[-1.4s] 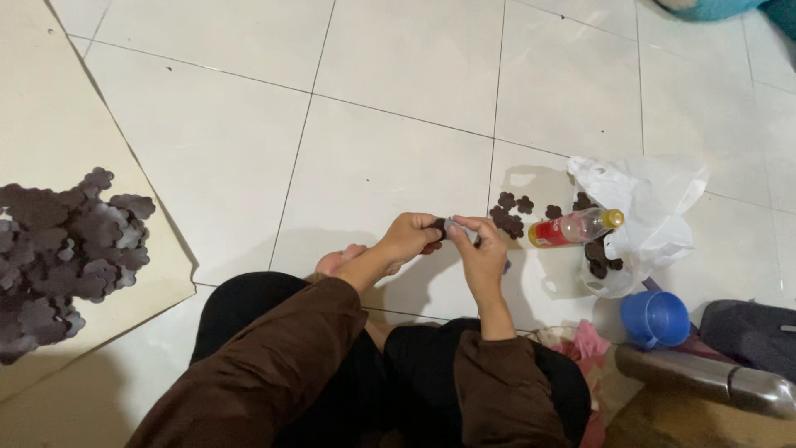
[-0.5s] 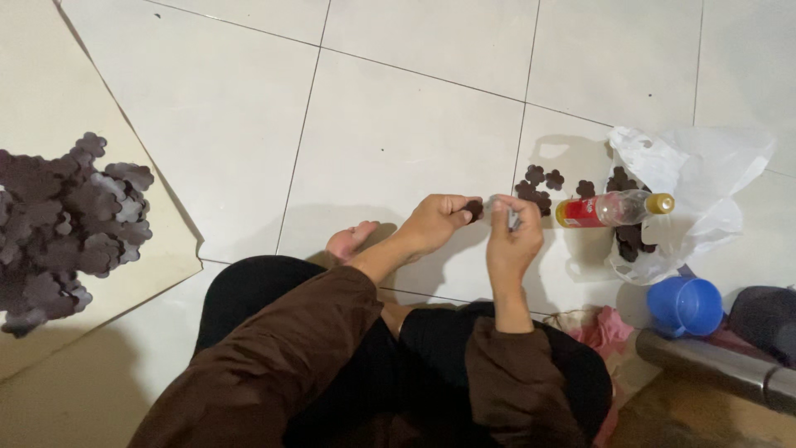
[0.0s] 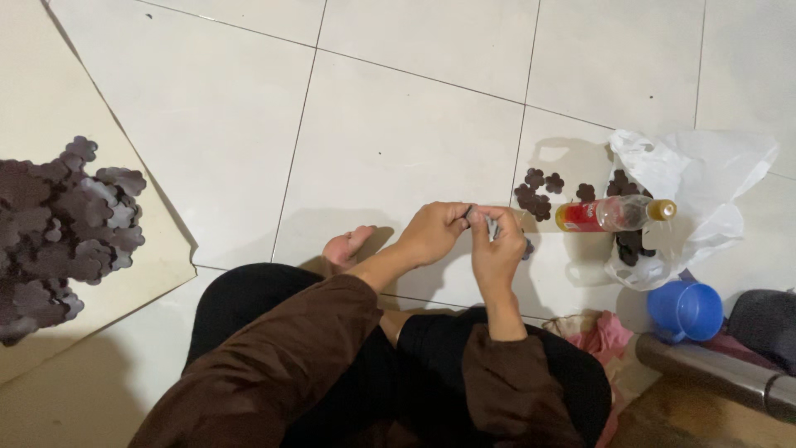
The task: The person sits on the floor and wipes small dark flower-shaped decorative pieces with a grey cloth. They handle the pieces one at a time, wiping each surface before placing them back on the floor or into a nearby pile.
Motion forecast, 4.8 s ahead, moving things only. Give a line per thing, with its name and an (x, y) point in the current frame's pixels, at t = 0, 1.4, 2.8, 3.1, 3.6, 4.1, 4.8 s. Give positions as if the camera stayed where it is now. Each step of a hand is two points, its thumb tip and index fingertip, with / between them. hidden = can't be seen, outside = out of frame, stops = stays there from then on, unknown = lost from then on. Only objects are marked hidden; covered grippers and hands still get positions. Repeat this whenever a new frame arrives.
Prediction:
small grey cloth: (485, 220) (494, 221) (497, 217) (470, 212) (459, 214) (452, 214) (450, 212)
dark flower-shaped piece: (469, 213) (469, 210) (152, 88) hidden hidden hidden hidden
left hand: (469, 221)/(469, 223) (468, 205)/(484, 209) (139, 94)/(143, 74) (17, 203)/(8, 200) (111, 109)/(84, 83) (514, 235)/(514, 236) (525, 227)/(533, 225)
right hand: (477, 211)/(480, 211) (482, 212)/(487, 209) (487, 212)/(492, 208) (468, 210)/(470, 207) (460, 209)/(456, 208) (459, 205)/(453, 198) (457, 201)/(453, 191)

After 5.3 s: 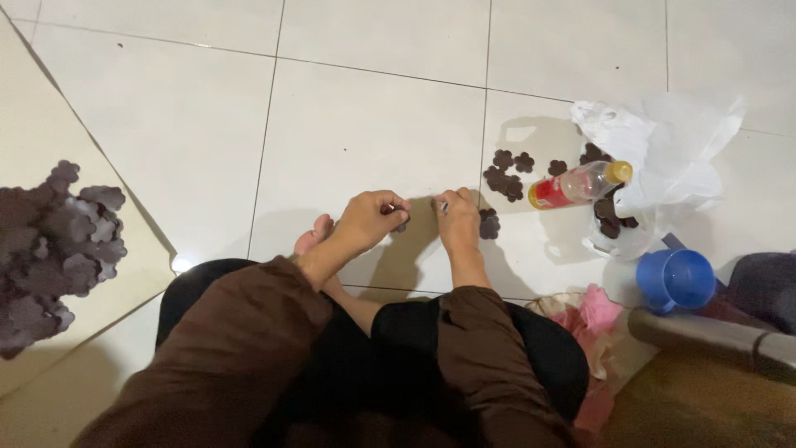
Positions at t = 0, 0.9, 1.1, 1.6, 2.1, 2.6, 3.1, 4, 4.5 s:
small grey cloth: (443, 205) (442, 212) (446, 208) (438, 211) (437, 209) (454, 207) (458, 209) (443, 213) (441, 210)
dark flower-shaped piece: (397, 219) (429, 213) (432, 213) stops
left hand: (410, 213)/(411, 208) (416, 241)/(427, 224) (412, 254)/(423, 233) (412, 262)/(418, 246) (416, 263)/(421, 242) (412, 264)/(433, 222) (414, 265)/(430, 233) (418, 269)/(427, 238) (416, 274)/(420, 253)
right hand: (438, 202)/(438, 195) (436, 212)/(437, 206) (438, 209)/(438, 205) (428, 207)/(429, 206) (425, 205)/(431, 204) (443, 203)/(447, 203) (444, 206)/(449, 205) (431, 214)/(434, 210) (427, 213)/(431, 210)

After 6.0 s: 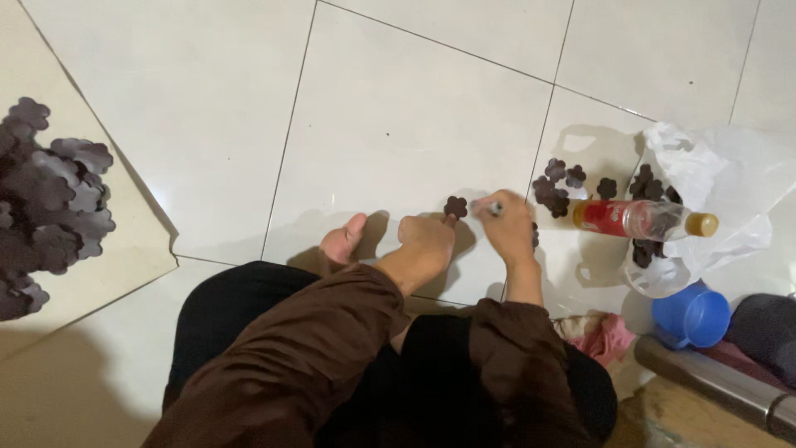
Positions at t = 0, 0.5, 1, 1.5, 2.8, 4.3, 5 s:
small grey cloth: (490, 208) (482, 210) (490, 211) (516, 207) (492, 208) (509, 218) (501, 228)
dark flower-shaped piece: (455, 208) (456, 208) (460, 209) (457, 214) (461, 209) (459, 199) (465, 192)
left hand: (433, 252)/(446, 217) (428, 242)/(443, 202) (436, 229)/(449, 206) (428, 237)/(432, 225) (443, 228)/(444, 224) (440, 213)/(442, 208) (426, 234)/(430, 221)
right hand: (473, 207)/(478, 206) (470, 210)/(474, 208) (474, 213)/(479, 210) (500, 205)/(508, 204) (480, 205)/(484, 202) (490, 217)/(493, 213) (490, 228)/(492, 219)

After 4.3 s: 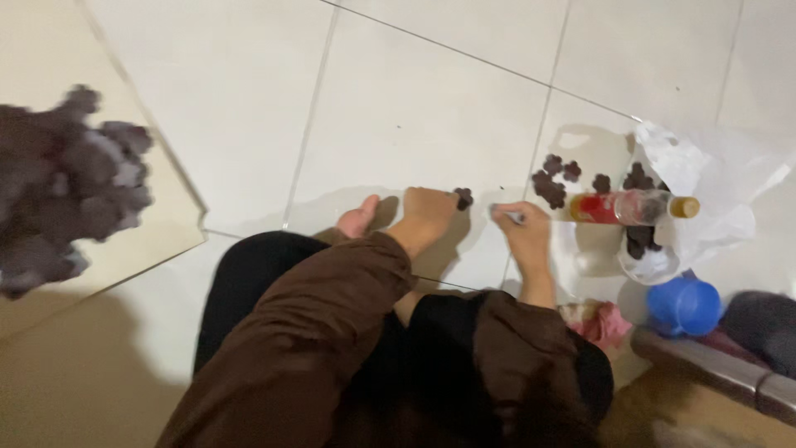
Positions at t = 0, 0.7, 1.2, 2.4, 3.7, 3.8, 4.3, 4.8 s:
small grey cloth: (510, 215) (503, 226) (485, 206) (489, 202) (494, 210) (483, 211) (476, 216) (472, 211)
dark flower-shaped piece: (463, 198) (469, 191) (465, 198) (464, 202) (463, 213) stops
left hand: (445, 210)/(447, 206) (432, 228)/(435, 218) (446, 232)/(455, 206) (432, 237)/(451, 205) (438, 244)/(451, 219) (435, 245)/(453, 217) (435, 247)/(454, 215) (433, 252)/(453, 216)
right hand: (492, 214)/(495, 210) (493, 225)/(494, 217) (473, 202)/(477, 197) (478, 195)/(480, 192) (476, 217)/(478, 207) (474, 209)/(478, 203) (472, 212)/(471, 208) (467, 211)/(467, 207)

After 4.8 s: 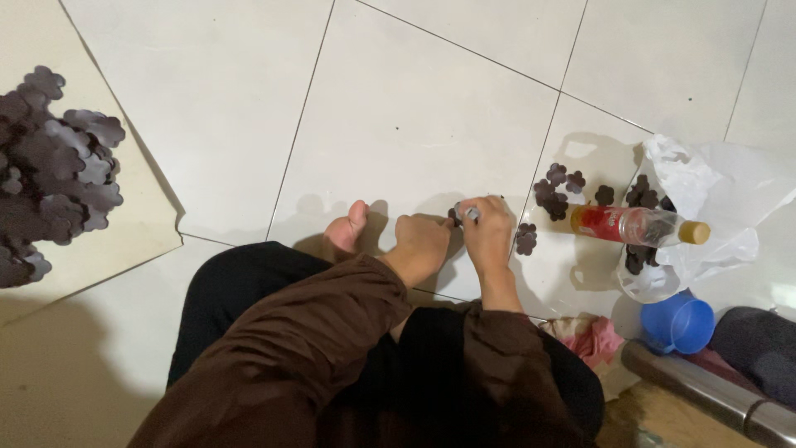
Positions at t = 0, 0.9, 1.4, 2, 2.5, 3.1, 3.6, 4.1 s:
small grey cloth: (469, 214) (475, 215) (474, 229) (478, 223) (480, 218) (490, 212) (466, 212) (469, 203)
right hand: (463, 214)/(463, 210) (466, 210)/(470, 211) (464, 224)/(468, 224) (466, 222)/(470, 222) (474, 216)/(481, 216) (478, 207)/(479, 203) (463, 211)/(461, 205) (466, 204)/(465, 197)

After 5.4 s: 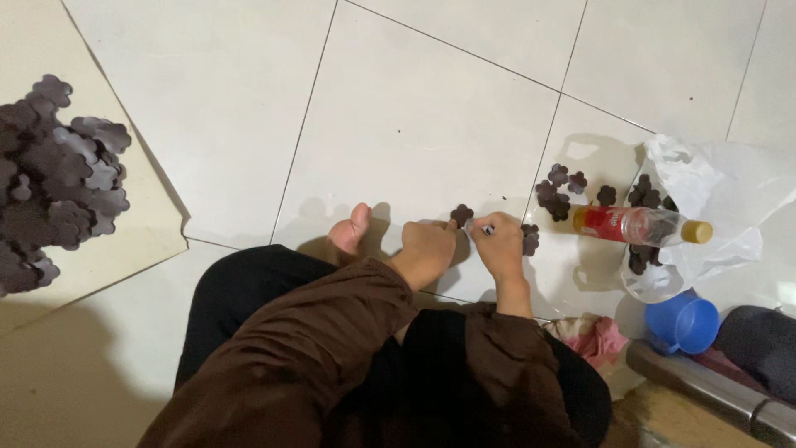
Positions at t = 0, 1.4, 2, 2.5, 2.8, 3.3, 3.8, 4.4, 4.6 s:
small grey cloth: (483, 229) (467, 226) (479, 218) (468, 228) (462, 230) (472, 228) (474, 214) (484, 233) (484, 217)
left hand: (436, 256)/(451, 217) (424, 265)/(449, 219) (434, 247)/(447, 219) (434, 240)/(448, 208) (446, 237)/(448, 214) (437, 241)/(445, 214) (433, 244)/(440, 224) (427, 250)/(446, 209) (430, 244)/(441, 218)
right hand: (473, 225)/(475, 224) (460, 220)/(462, 214) (471, 214)/(475, 211) (459, 225)/(462, 221) (456, 229)/(460, 225) (461, 221)/(466, 217) (464, 212)/(467, 209) (474, 224)/(480, 224) (478, 212)/(482, 210)

